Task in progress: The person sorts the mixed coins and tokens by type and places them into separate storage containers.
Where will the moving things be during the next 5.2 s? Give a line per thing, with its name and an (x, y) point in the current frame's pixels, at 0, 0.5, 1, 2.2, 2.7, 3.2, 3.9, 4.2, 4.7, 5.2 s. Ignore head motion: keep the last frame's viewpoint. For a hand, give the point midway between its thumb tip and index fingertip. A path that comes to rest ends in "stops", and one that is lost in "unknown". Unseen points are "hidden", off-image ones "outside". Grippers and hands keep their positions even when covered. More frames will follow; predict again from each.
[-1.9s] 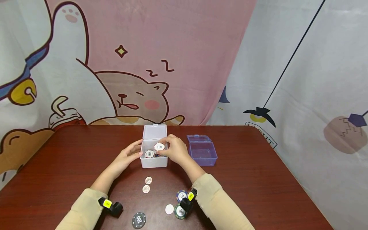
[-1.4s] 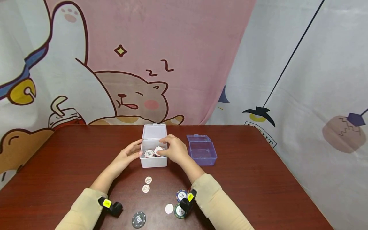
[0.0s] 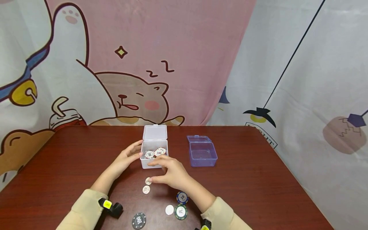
black poker chip: (139, 221) (139, 221) (139, 221) (140, 222) (141, 222) (144, 207) (154, 177) (155, 166) (159, 151) (160, 148)
right hand: (152, 173) (143, 196) (141, 216) (142, 225) (142, 224) (144, 210) (155, 179) (156, 168) (160, 153) (161, 148)

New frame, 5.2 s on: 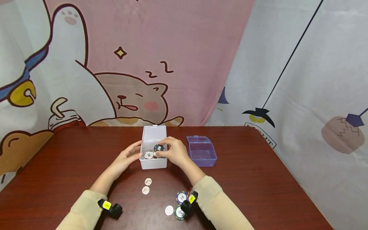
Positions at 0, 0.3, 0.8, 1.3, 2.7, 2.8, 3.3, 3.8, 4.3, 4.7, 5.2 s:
blue poker chip: (182, 197) (182, 197) (182, 197) (182, 197) (182, 197) (182, 197) (182, 197) (182, 197) (182, 199) (181, 196) (176, 183)
right hand: (160, 149) (161, 149) (161, 149) (163, 149) (178, 183) (179, 186) (184, 195) (184, 199) (185, 201) (183, 199) (179, 185)

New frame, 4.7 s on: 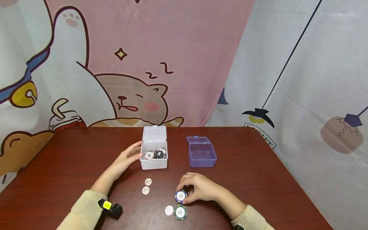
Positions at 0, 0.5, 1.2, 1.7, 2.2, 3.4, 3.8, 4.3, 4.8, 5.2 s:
blue poker chip: (181, 196) (176, 183) (168, 161) (163, 152) (160, 148) (159, 154) stops
right hand: (183, 199) (179, 185) (170, 163) (166, 153) (162, 149) (162, 149) (166, 157) (172, 169) (181, 180) (188, 187)

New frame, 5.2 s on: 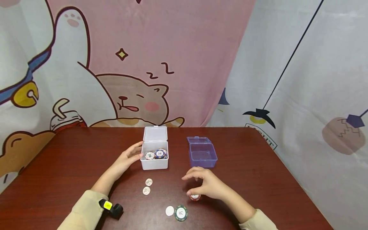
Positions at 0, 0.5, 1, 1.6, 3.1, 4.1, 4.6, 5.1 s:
red poker chip: (195, 195) (195, 195) (195, 194) (195, 194) (175, 170) (163, 151) (156, 147) (153, 148)
right hand: (188, 187) (197, 196) (197, 197) (197, 196) (177, 172) (166, 152) (158, 148) (154, 149)

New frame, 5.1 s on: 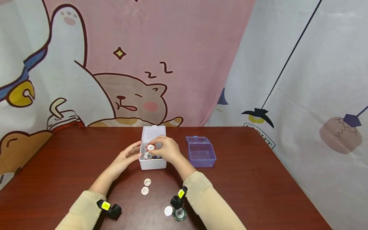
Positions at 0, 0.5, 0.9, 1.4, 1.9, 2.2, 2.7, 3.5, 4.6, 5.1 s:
red poker chip: (151, 148) (148, 156) stops
green poker chip: (179, 214) (179, 214) (179, 214) (179, 214) (179, 214) (179, 214) (179, 214) (180, 212) (179, 207) (176, 190)
right hand: (153, 148) (152, 148) (154, 149) (160, 158) (165, 176) (168, 186) (176, 203) (182, 214) (182, 210) (179, 193)

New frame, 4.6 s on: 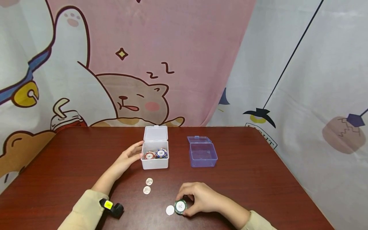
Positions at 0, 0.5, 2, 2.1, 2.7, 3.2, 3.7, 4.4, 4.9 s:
green poker chip: (181, 206) (178, 190) (162, 159) (160, 157) (156, 149) (152, 146) (151, 148) (149, 155) (149, 155)
right hand: (184, 209) (180, 193) (164, 160) (163, 159) (159, 150) (155, 148) stops

